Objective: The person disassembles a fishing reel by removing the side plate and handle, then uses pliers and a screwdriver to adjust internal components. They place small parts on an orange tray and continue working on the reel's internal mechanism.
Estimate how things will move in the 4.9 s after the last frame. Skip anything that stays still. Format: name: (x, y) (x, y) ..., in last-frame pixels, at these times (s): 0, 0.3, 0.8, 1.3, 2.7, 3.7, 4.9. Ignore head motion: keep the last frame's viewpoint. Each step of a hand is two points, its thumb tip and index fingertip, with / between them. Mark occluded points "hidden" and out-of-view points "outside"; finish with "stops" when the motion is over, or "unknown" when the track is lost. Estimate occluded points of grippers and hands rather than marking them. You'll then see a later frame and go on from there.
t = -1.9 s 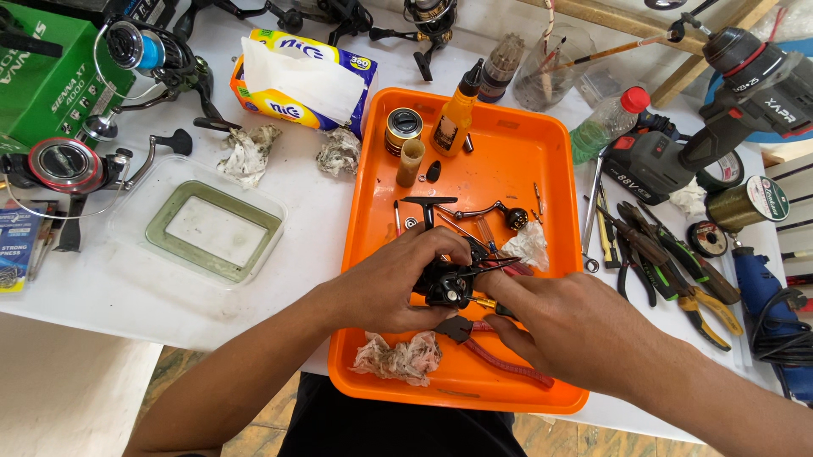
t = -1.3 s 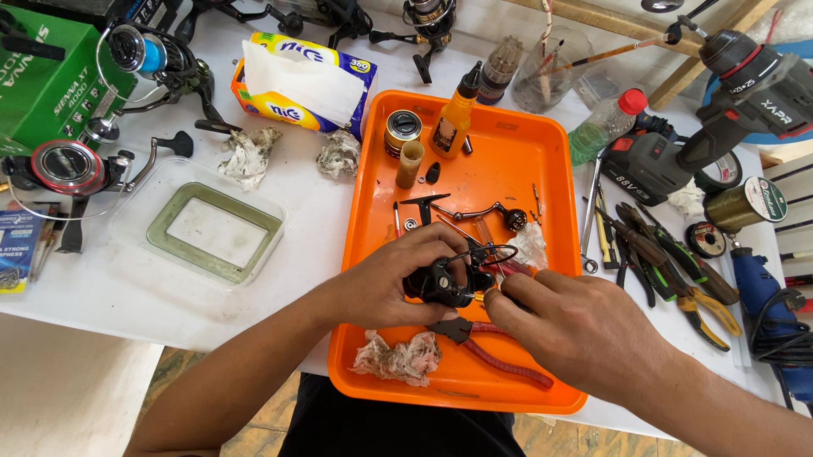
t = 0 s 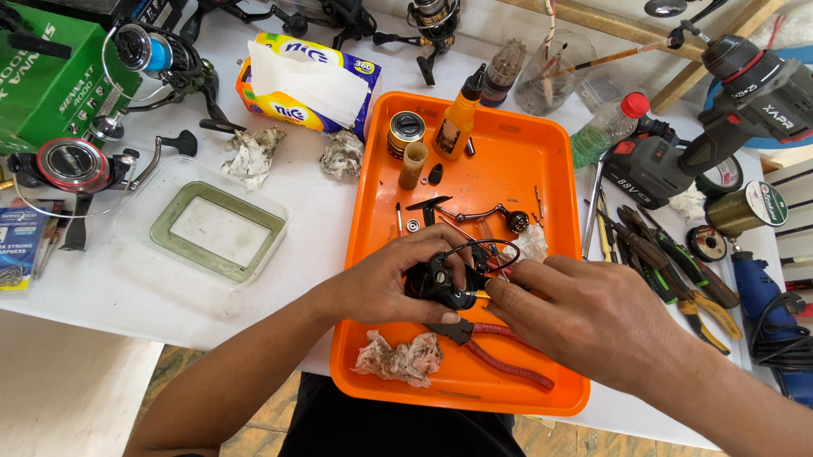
black fishing reel body: (440, 279) (439, 281) (439, 282) (439, 282) (435, 272) (430, 267) (431, 262)
black and orange screwdriver: (488, 294) (495, 296) (502, 296) (506, 295) (510, 276) (504, 261) (508, 245)
left hand: (457, 319)/(463, 292) (456, 319)/(461, 294) (458, 320)/(461, 293) (457, 319)/(461, 292) (452, 305)/(463, 274) (452, 301)/(464, 259) (454, 295)/(458, 263)
right hand: (498, 307)/(497, 288) (496, 310)/(492, 286) (496, 310)/(495, 285) (491, 314)/(508, 288) (512, 291)/(511, 270) (525, 257)/(556, 237) (536, 246)/(527, 213)

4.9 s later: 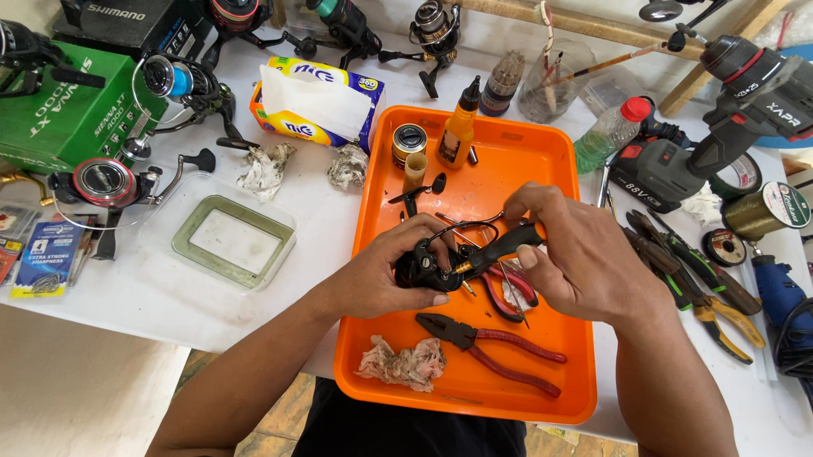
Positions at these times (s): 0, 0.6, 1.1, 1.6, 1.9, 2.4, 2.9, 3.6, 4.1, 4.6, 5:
black and orange screwdriver: (498, 249) (498, 252) (498, 262) (496, 261) (493, 254) (500, 258) (498, 257) (495, 267) (490, 267) (496, 267) (491, 261)
right hand: (522, 249)/(517, 218) (518, 258)/(519, 221) (510, 282)/(521, 249) (508, 266)/(529, 250) (514, 252)/(510, 227) (518, 267)/(508, 232) (520, 262)/(523, 247) (511, 247)/(544, 262) (507, 250)/(534, 245) (507, 257)/(537, 257) (508, 242)/(527, 241)

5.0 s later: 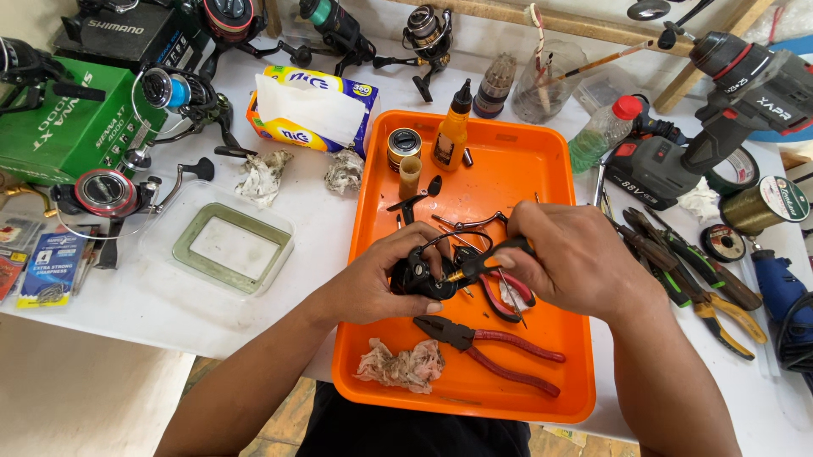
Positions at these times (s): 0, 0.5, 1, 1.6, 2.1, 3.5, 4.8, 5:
black fishing reel body: (418, 275) (417, 275) (419, 277) (425, 256) (409, 243) (355, 241) (392, 225) (392, 227)
black and orange screwdriver: (484, 263) (489, 274) (487, 267) (584, 242) (469, 193) (426, 231) hidden hidden
left hand: (443, 310)/(438, 277) (444, 309)/(440, 277) (447, 310)/(440, 278) (423, 275)/(426, 230) (407, 258)/(413, 211) (345, 200)/(396, 204) (372, 201)/(399, 168) (371, 199)/(403, 172)
right hand: (499, 244)/(519, 242) (483, 263)/(509, 271) (487, 242)/(508, 271) (564, 204)/(590, 205) (449, 192)/(448, 193) (422, 211)/(422, 239) (444, 346)/(427, 338) (413, 359)/(426, 334)

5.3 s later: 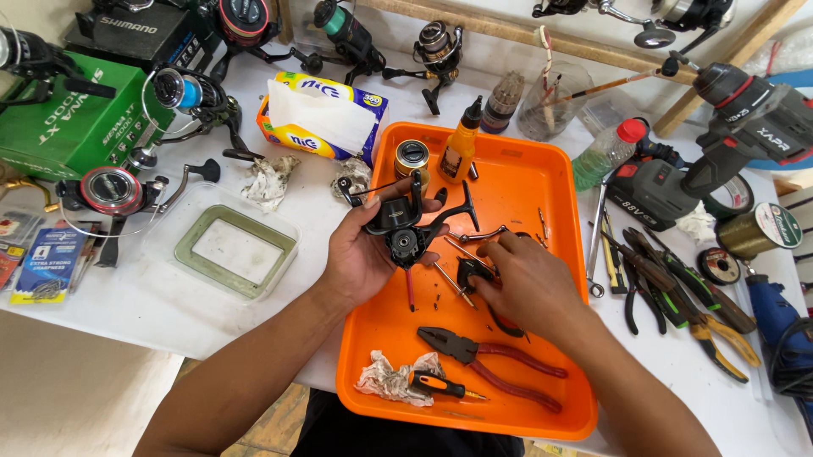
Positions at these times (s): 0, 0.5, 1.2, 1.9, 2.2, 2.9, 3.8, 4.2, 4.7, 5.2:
black fishing reel body: (403, 236) (407, 236) (412, 236) (418, 243) (417, 238) (418, 239) (421, 243) (417, 252) (420, 259) (419, 247)
red and black needle-nose pliers: (502, 305) hidden hidden (500, 298) hidden hidden hidden hidden (498, 282) (503, 282)
left hand: (374, 200)/(415, 180) (378, 204)/(418, 182) (396, 231)/(424, 187) (411, 240)/(427, 193) (403, 222)/(422, 190) (404, 219)/(428, 193) (408, 224)/(431, 196) (408, 232)/(433, 208) (413, 249)/(443, 214) (420, 234)/(434, 200)
right hand: (476, 279)/(481, 256) (474, 295)/(484, 261) (473, 295)/(475, 264) (477, 306)/(480, 295) (446, 286)/(443, 273) (431, 293)/(411, 266) (434, 288)/(419, 273) (441, 300)/(431, 288) (475, 271)/(479, 262) (487, 268)/(493, 270)

